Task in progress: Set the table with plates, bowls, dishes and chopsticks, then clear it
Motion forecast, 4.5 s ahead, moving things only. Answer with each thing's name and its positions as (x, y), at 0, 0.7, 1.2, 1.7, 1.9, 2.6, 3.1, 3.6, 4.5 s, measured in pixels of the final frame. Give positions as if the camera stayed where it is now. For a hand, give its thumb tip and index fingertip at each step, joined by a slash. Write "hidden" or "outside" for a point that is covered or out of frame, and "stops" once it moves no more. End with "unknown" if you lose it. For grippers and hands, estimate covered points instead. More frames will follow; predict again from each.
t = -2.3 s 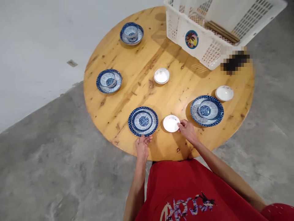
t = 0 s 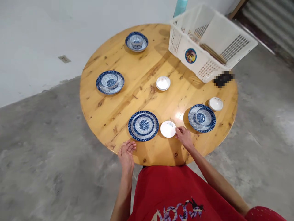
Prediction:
left hand: (126, 142)/(130, 141) (111, 153)/(115, 151) (127, 188)/(128, 182) (120, 217)/(121, 208) (105, 215)/(108, 206) (36, 203)/(45, 196) (58, 145)/(67, 144) (82, 95)/(88, 98) (96, 79)/(96, 82)
right hand: (175, 128)/(175, 130) (183, 141)/(183, 141) (185, 166)/(183, 163) (178, 184)/(175, 181) (169, 183)/(167, 181) (103, 184)/(103, 182) (94, 152)/(94, 153) (100, 106)/(102, 108) (105, 86)/(104, 89)

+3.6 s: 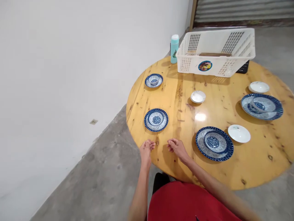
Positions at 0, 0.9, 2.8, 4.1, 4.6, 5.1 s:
small pinkish-white dish: (198, 96) (198, 96) (198, 99) (180, 117) (169, 128) (169, 129)
left hand: (150, 140)/(151, 141) (144, 121)/(144, 124) (138, 121)/(140, 123) (147, 126)/(148, 130) (160, 131)/(160, 134) (161, 130)/(161, 134)
right hand: (169, 142)/(168, 143) (157, 123)/(156, 126) (201, 104)/(201, 106) (186, 121)/(185, 122) (174, 131)/(173, 133) (174, 131)/(173, 133)

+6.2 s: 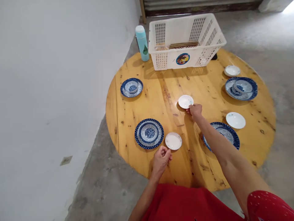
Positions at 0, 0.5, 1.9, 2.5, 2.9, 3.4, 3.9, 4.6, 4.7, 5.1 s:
small white dish: (186, 101) (186, 114) (108, 158) (119, 120) (131, 106) (137, 104) stops
left hand: (171, 150)/(167, 153) (177, 140)/(175, 141) (106, 159)/(107, 164) (115, 121)/(116, 125) (127, 107)/(128, 110) (133, 105)/(133, 107) (133, 103)/(134, 106) (131, 103)/(133, 105) (131, 102)/(133, 105) (121, 107)/(123, 110)
right hand: (190, 107)/(189, 106) (190, 119)/(189, 118) (118, 157)/(120, 157) (128, 123)/(129, 122) (138, 112)/(139, 111) (141, 110)/(144, 110) (140, 110)/(142, 110) (138, 110)/(140, 111) (138, 110)/(141, 111) (119, 128)/(120, 127)

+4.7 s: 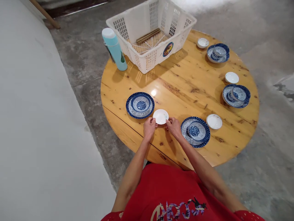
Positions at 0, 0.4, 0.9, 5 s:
left hand: (155, 119)/(156, 120) (151, 130)/(154, 131) (154, 146)/(152, 143) (222, 24)/(219, 26)
right hand: (167, 120)/(167, 119) (171, 149)/(168, 149) (190, 159)/(184, 157) (205, 7)/(204, 11)

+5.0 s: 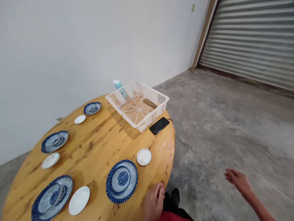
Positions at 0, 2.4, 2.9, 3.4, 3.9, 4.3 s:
bundle of wooden chopsticks: (150, 104) hidden (150, 108) (151, 107) (150, 107) (140, 96)

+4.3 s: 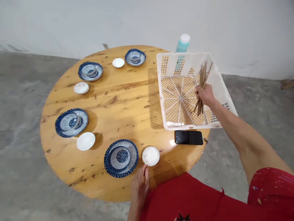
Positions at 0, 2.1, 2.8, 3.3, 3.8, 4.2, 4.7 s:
bundle of wooden chopsticks: (203, 89) (144, 132) (138, 138) (136, 155) (128, 161) (124, 167) (129, 170)
left hand: (147, 170)/(148, 166) (153, 127)/(151, 130) (136, 152)/(141, 148) (138, 171)/(142, 174) (129, 177)/(134, 181) (124, 186)/(130, 185) (128, 189)/(133, 189)

